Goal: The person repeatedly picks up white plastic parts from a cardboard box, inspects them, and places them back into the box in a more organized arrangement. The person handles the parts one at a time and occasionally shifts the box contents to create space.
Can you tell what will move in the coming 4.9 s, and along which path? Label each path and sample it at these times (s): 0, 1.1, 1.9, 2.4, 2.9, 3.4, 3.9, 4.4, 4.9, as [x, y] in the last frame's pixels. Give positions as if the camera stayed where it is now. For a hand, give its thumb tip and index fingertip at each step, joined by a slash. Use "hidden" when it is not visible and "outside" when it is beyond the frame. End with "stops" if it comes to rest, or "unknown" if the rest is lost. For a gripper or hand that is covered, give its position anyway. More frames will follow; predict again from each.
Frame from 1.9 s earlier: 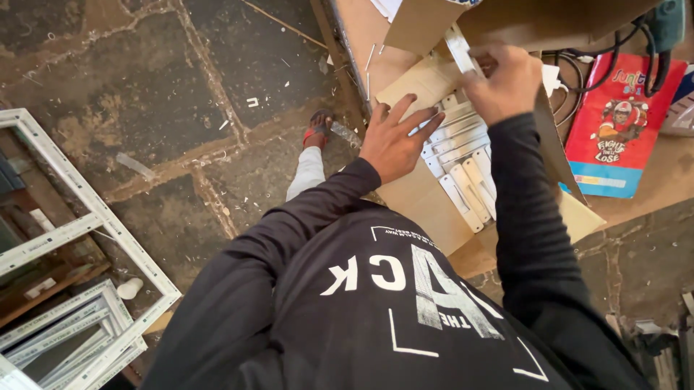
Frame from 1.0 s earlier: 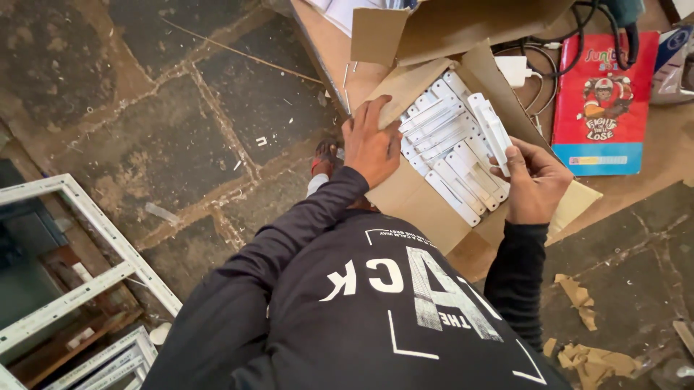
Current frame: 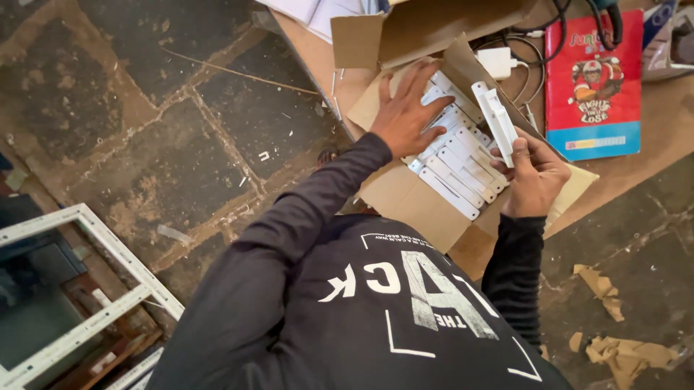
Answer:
white plastic latch part: [496, 121] [457, 101] [484, 109] [431, 143] [426, 122] [412, 105] [412, 105] stops
left hand: [440, 134]/[447, 106] [436, 129]/[440, 102] [409, 122]/[386, 80] [399, 128]/[404, 133] [385, 134]/[380, 127] [398, 134]/[384, 135] [392, 135]/[386, 113] [390, 140]/[395, 122] [395, 145]/[395, 130]
right hand: [519, 137]/[513, 129] [481, 118]/[482, 111] [508, 130]/[513, 125] [450, 166]/[455, 153] [448, 121]/[455, 98] [428, 89]/[429, 71] [431, 96]/[431, 87] [432, 98]/[432, 88] [441, 96]/[443, 85]

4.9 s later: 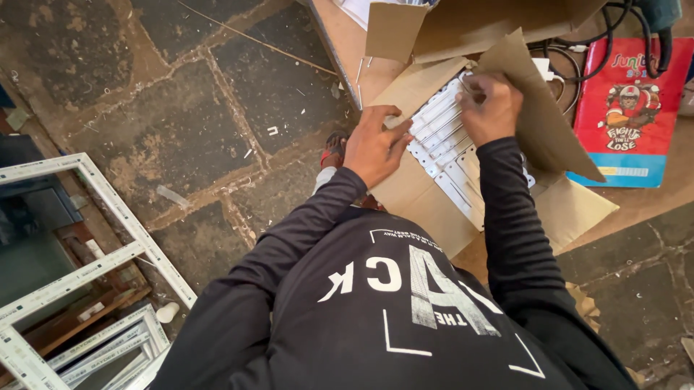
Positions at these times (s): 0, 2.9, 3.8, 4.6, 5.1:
white plastic latch part: [436, 104] [446, 87] stops
white plastic latch part: hidden hidden outside [414, 167] [493, 101]
white plastic latch part: hidden hidden hidden [401, 156] [378, 141]
white part in clear plastic wrap: hidden hidden hidden [401, 204] [375, 169]
left hand: [407, 140]/[409, 124] [339, 128]/[340, 114] [339, 148]/[339, 135] [391, 130]/[414, 126] [361, 101]/[374, 119]

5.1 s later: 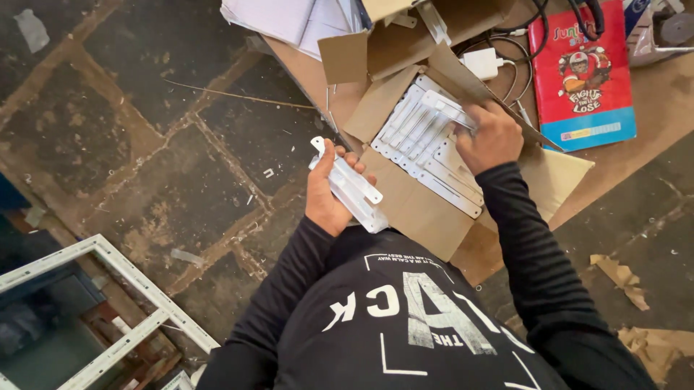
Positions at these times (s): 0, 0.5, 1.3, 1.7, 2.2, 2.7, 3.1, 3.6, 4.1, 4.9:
white plastic latch part: [448, 110] [442, 89] [441, 98] [443, 92] [441, 98] stops
white plastic latch part: [348, 172] [308, 156] [290, 135] [287, 134] [359, 150] [383, 162] [469, 122] [452, 143] [420, 157] [401, 165]
white part in clear plastic wrap: [351, 198] [314, 180] [297, 157] [289, 155] [357, 180] [380, 196] [364, 186] [349, 177] [354, 163] [367, 173]
left hand: [323, 142]/[340, 154] [285, 132]/[300, 141] [268, 111]/[283, 122] [267, 107]/[281, 120] [335, 114]/[364, 137] [352, 127]/[396, 132] [337, 130]/[364, 143] [365, 146]/[371, 151] [383, 135]/[383, 133] [404, 148]/[397, 158]
right hand: [456, 124]/[467, 107] [447, 103]/[456, 86] [448, 109]/[456, 106] [466, 98]/[471, 95] [361, 173]/[370, 154] [391, 183]/[393, 160] [455, 156]/[461, 135] [458, 142]/[466, 131] [430, 148]/[421, 113] [410, 183]/[414, 166]

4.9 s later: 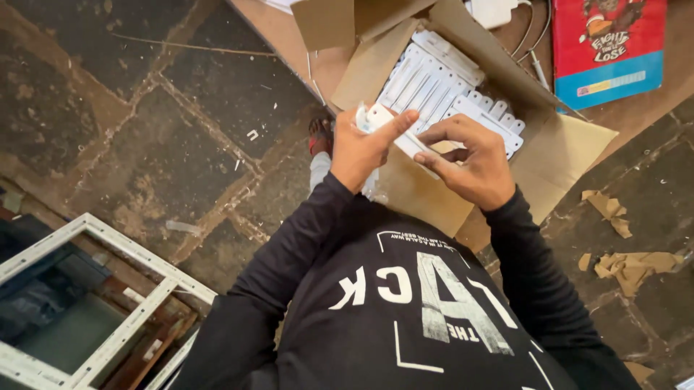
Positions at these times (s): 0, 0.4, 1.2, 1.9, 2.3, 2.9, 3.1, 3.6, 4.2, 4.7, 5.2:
white plastic latch part: [408, 139] [436, 112] [452, 67] [452, 68] [451, 67] [451, 72] [449, 71] [448, 72] [453, 78] [451, 85] [451, 85]
white part in clear plastic wrap: [368, 149] [385, 138] [405, 132] [405, 132] [404, 131] [403, 134] [403, 133] [402, 133] [394, 136] [404, 161] [431, 146]
left hand: [413, 119]/[403, 131] [434, 115]/[414, 105] [419, 141]/[413, 119] [419, 140]/[412, 119] [418, 141]/[410, 119] [417, 141]/[409, 119] [417, 141]/[409, 120] [416, 141]/[409, 121] [417, 138]/[407, 121] [395, 102]/[418, 124] [405, 102]/[432, 111]
right hand: [418, 161]/[422, 139] [447, 132]/[455, 109] [459, 90]/[466, 70] [469, 93]/[464, 73] [467, 94]/[463, 72] [464, 96]/[461, 86] [462, 96]/[460, 89] [466, 96]/[460, 92] [479, 106]/[482, 95] [411, 175]/[427, 133] [438, 164]/[443, 125]

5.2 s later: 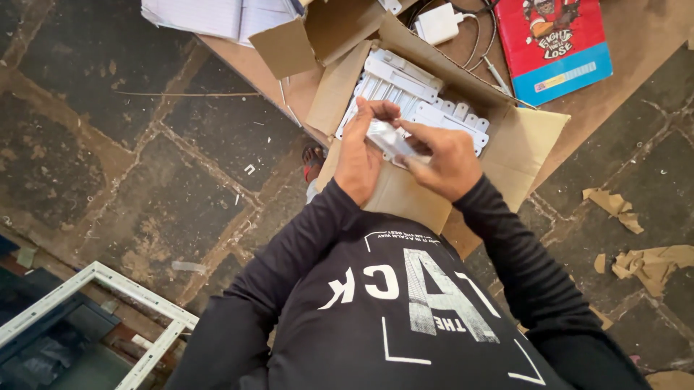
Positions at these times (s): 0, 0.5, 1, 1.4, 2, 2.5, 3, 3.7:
white part in clear plastic wrap: [393, 141] [450, 103] [447, 106] [447, 106] [446, 94] [448, 92] [446, 89] hidden
left hand: [361, 103]/[388, 109] [403, 92]/[383, 59] [390, 107]/[379, 62] [391, 109]/[378, 61] [371, 71]/[364, 47] [373, 70]/[366, 61] [375, 72]/[367, 64] [382, 85]/[364, 66]
right hand: [403, 158]/[401, 121] [465, 122]/[470, 107] [467, 127]/[466, 114] [470, 129]/[466, 115] [462, 116]/[468, 108] [466, 113]/[469, 109] [473, 109]/[468, 104] [470, 118]/[472, 115]

